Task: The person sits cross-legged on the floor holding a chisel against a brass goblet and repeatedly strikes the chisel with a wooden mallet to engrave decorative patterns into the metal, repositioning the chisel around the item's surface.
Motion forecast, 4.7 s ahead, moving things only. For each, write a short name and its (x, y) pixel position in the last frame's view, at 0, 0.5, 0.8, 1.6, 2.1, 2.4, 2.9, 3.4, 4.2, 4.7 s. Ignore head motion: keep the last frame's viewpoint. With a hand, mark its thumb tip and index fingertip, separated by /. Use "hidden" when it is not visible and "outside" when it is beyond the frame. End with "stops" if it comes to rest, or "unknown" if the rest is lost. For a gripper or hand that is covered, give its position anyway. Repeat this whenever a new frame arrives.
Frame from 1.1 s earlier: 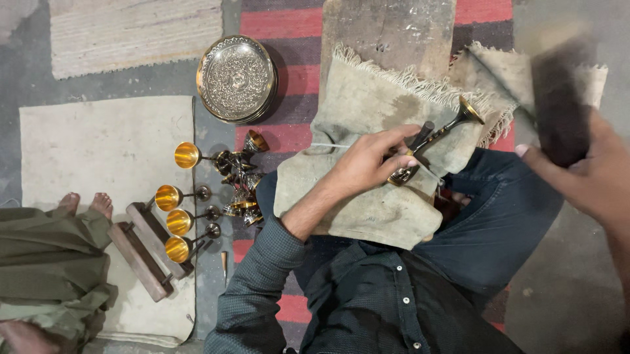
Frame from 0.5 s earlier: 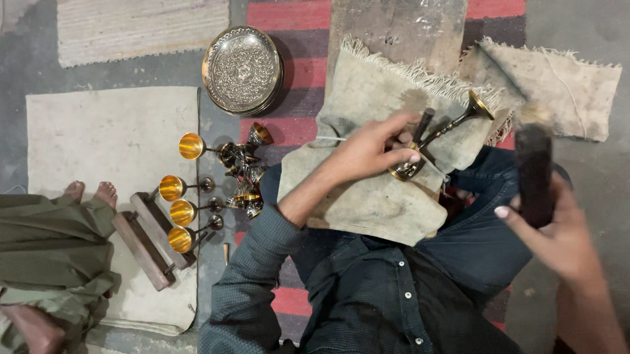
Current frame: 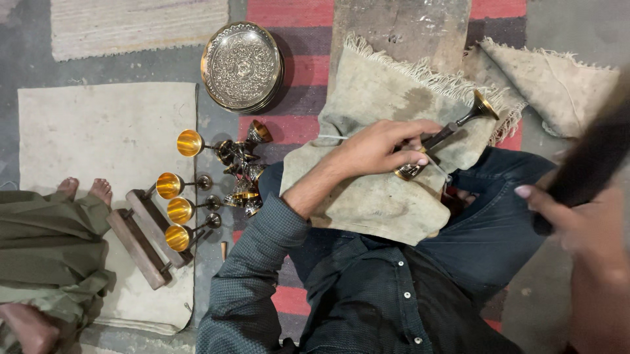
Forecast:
dark wooden mallet stick: (591, 162) (568, 120) (509, 138) (583, 113) (587, 140) (522, 149) (526, 146) (583, 157) (606, 189) (607, 169)
small dark metal chisel: (439, 137) (441, 137) (441, 137) (445, 140) (447, 140) (445, 142) (448, 142) (447, 143) (453, 144) (456, 145)
left hand: (425, 164)/(440, 125) (428, 163)/(444, 123) (429, 163)/(444, 124) (431, 165)/(448, 129) (432, 165)/(451, 128) (431, 164)/(450, 130) (429, 162)/(451, 132) (429, 163)/(451, 132) (433, 166)/(457, 135) (434, 165)/(459, 135)
right hand: (521, 191)/(553, 169) (523, 175)/(551, 160) (525, 175)/(547, 146) (526, 170)/(545, 150) (540, 175)/(556, 163) (542, 180)/(560, 163) (542, 177)/(568, 160) (532, 188)/(550, 179) (539, 195)/(581, 178) (532, 192)/(563, 175)

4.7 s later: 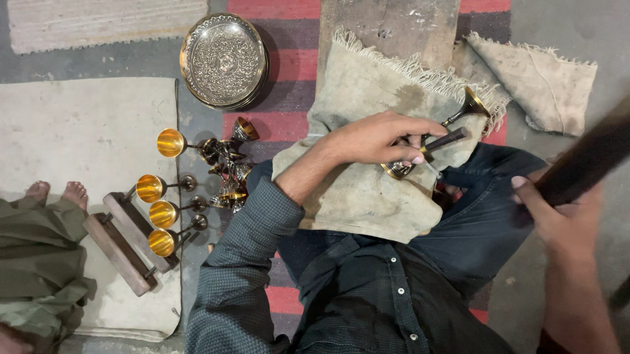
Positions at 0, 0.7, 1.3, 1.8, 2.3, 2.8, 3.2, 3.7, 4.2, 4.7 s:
dark wooden mallet stick: (586, 162) (570, 157) (507, 156) (520, 171) (560, 195) (490, 165) (530, 101) (471, 54) (444, 59) (528, 155)
small dark metal chisel: (444, 141) (444, 140) (441, 140) (434, 129) (430, 149) (427, 149) (382, 100) (435, 55) (402, 81) (366, 109)
left hand: (423, 161)/(447, 131) (424, 161)/(447, 131) (423, 160)/(449, 129) (418, 157)/(436, 120) (414, 166)/(434, 137) (413, 166)/(433, 136) (384, 120)/(387, 93) (423, 64)/(420, 58) (422, 66)/(427, 57) (375, 128)/(375, 117)
right hand: (516, 185)/(544, 168) (520, 180)/(542, 177) (517, 186)/(539, 174) (516, 209)/(548, 180) (500, 193)/(533, 179) (502, 191)/(529, 169) (487, 161)/(514, 129) (452, 105)/(482, 83) (441, 105)/(470, 85) (482, 188)/(513, 165)

